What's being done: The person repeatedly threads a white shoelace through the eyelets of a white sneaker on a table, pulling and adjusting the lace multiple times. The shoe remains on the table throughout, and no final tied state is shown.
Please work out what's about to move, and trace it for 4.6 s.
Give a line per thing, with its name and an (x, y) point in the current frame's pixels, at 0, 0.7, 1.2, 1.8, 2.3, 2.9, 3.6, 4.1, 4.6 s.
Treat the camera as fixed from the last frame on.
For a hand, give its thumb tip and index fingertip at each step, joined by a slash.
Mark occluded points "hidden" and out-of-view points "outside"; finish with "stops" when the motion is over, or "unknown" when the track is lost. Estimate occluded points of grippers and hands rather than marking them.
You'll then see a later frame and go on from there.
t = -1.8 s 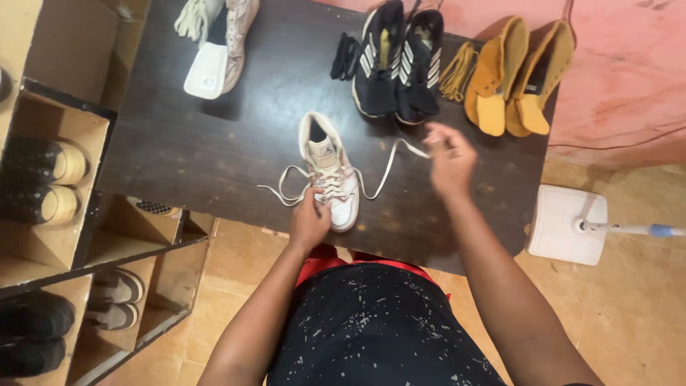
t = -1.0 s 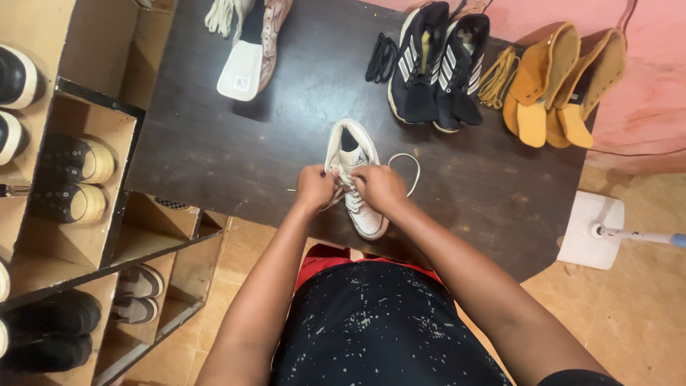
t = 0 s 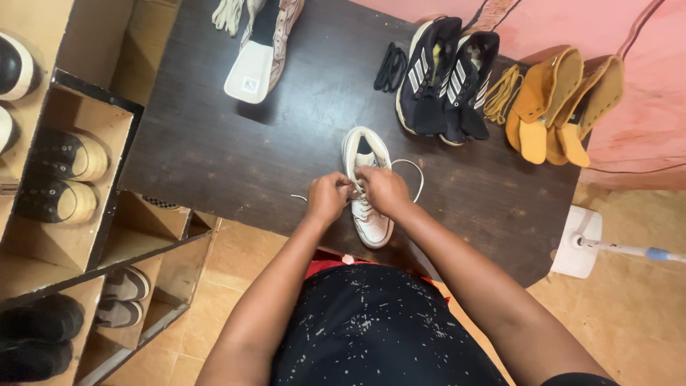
left hand: (348, 184)/(348, 181) (328, 191)/(327, 191) (357, 189)/(349, 178) (316, 181)/(325, 187) (354, 188)/(347, 183) (326, 183)/(320, 171) (305, 168)/(303, 170) (350, 186)/(346, 182) (309, 174)/(308, 173)
right hand: (362, 179)/(358, 173) (375, 186)/(374, 182) (381, 189)/(384, 190) (387, 191)/(389, 192) stops

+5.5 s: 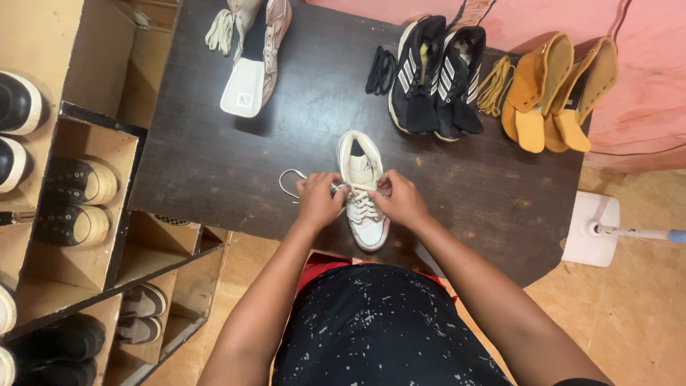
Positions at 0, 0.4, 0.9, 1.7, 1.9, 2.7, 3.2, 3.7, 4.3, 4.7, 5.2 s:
white shoelace: (359, 199) (363, 195) (361, 192) (360, 190) (365, 190) (368, 190) (370, 186) (378, 195) stops
left hand: (345, 188)/(340, 179) (349, 196)/(341, 192) (353, 198)/(348, 196) (367, 220)/(361, 193) (375, 198)/(367, 176) (332, 220)/(334, 206) (325, 208)/(326, 196) (383, 172)/(386, 168) (377, 172)/(377, 171) (362, 181)/(362, 178) (365, 176)/(365, 176)
right hand: (370, 194)/(382, 185) (378, 186)/(387, 182) (375, 196)/(380, 190) (374, 176)/(372, 174) (375, 174)/(375, 169) (409, 149)/(402, 145) (433, 148)/(420, 149) (383, 181)/(384, 186) (382, 176)/(384, 168) (383, 177)/(383, 173) (383, 179)/(382, 175)

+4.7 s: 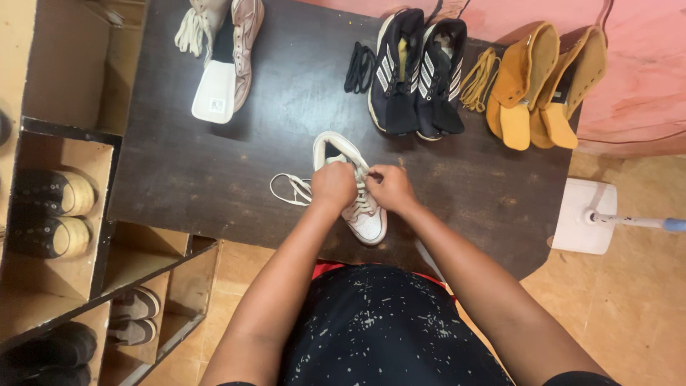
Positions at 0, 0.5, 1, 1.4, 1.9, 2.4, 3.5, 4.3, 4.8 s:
white shoelace: (359, 195) (357, 195) (358, 196) (354, 197) (351, 191) (346, 188) (351, 196) stops
left hand: (346, 183)/(345, 180) (349, 177)/(349, 177) (350, 179)/(350, 180) (346, 183)/(351, 179) (342, 189)/(345, 173) (325, 186)/(312, 170) (337, 202)/(330, 195) (324, 200)/(321, 191) (331, 205)/(322, 203)
right hand: (367, 178)/(367, 173) (367, 180)/(366, 175) (367, 180)/(367, 179) (362, 181)/(361, 180) (381, 170)/(382, 170) (395, 156)/(397, 158) (382, 179)/(386, 178) (371, 190)/(374, 186) (404, 168)/(407, 170)

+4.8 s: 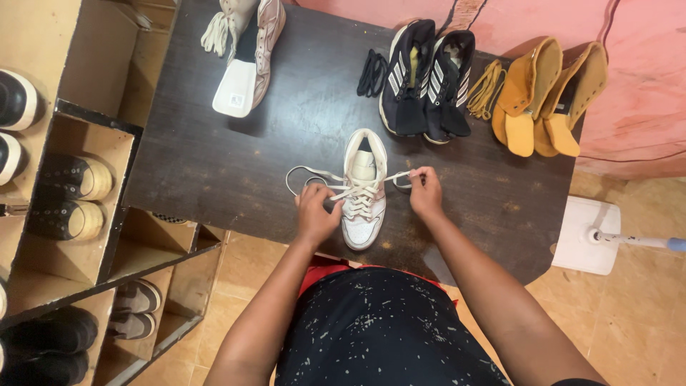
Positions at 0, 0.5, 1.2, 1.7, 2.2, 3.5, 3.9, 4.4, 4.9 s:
white shoelace: (361, 193) (362, 193) (365, 194) (364, 197) (362, 198) (363, 195) (362, 192) (366, 190) (375, 192)
left hand: (341, 203)/(332, 199) (338, 200)/(331, 192) (360, 207)/(343, 194) (353, 196)/(346, 185) (348, 181)/(344, 184) (336, 179)/(341, 177) (344, 180)/(341, 179) (333, 180)/(331, 180) (345, 184)/(343, 183)
right hand: (413, 172)/(415, 174) (416, 172)/(431, 159) (424, 168)/(425, 167) (385, 187)/(388, 178) (384, 186)/(383, 186) (387, 180)/(388, 180) (388, 181)/(390, 180) (406, 183)/(409, 179) (418, 188)/(419, 193)

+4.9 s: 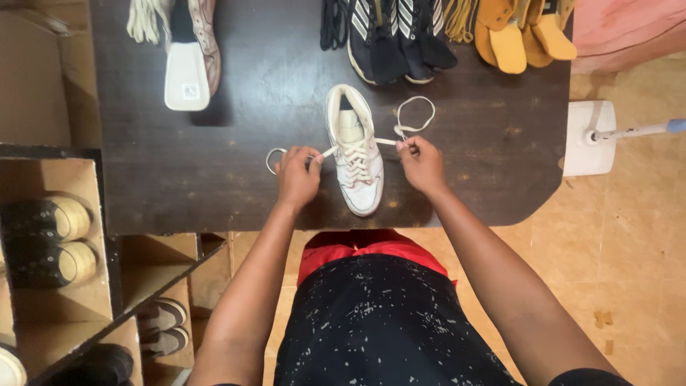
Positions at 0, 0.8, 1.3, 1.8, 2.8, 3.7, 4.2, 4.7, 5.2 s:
white shoelace: (355, 159) (348, 154) (347, 155) (362, 149) (370, 147) (384, 151) (353, 162) (355, 163) (348, 158)
left hand: (320, 158)/(318, 158) (309, 159)/(307, 160) (309, 158)/(302, 147) (397, 165)/(397, 132) (414, 152)/(413, 134) (379, 158)/(379, 136) (333, 140)/(326, 145) (329, 147)/(334, 147) (332, 147)/(337, 149)
right hand: (399, 144)/(402, 149) (412, 122)/(433, 110) (448, 121)/(456, 117) (477, 136)/(489, 132) (532, 160)/(536, 160) (558, 105)/(557, 96) (375, 143)/(372, 140) (362, 148)/(361, 144) (352, 148)/(354, 144)

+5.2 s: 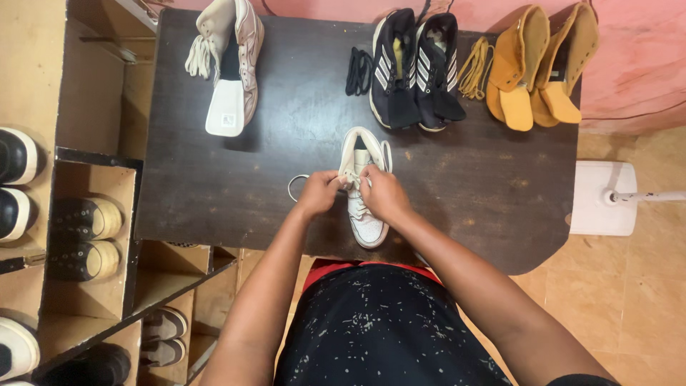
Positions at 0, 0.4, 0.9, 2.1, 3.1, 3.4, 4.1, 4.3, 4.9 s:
left hand: (344, 179)/(349, 181) (347, 180)/(350, 181) (349, 184)/(346, 186) (348, 177)/(349, 178) (343, 183)/(343, 176) (343, 180)/(344, 177) (325, 188)/(325, 189) (308, 189)/(308, 190) (346, 182)/(343, 174)
right hand: (361, 180)/(364, 177) (362, 178)/(364, 175) (359, 178)/(364, 172) (361, 175)/(363, 172) (357, 176)/(356, 172) (360, 177)/(356, 172) (369, 190)/(370, 191) (382, 190)/(380, 192) (390, 192)/(389, 194)

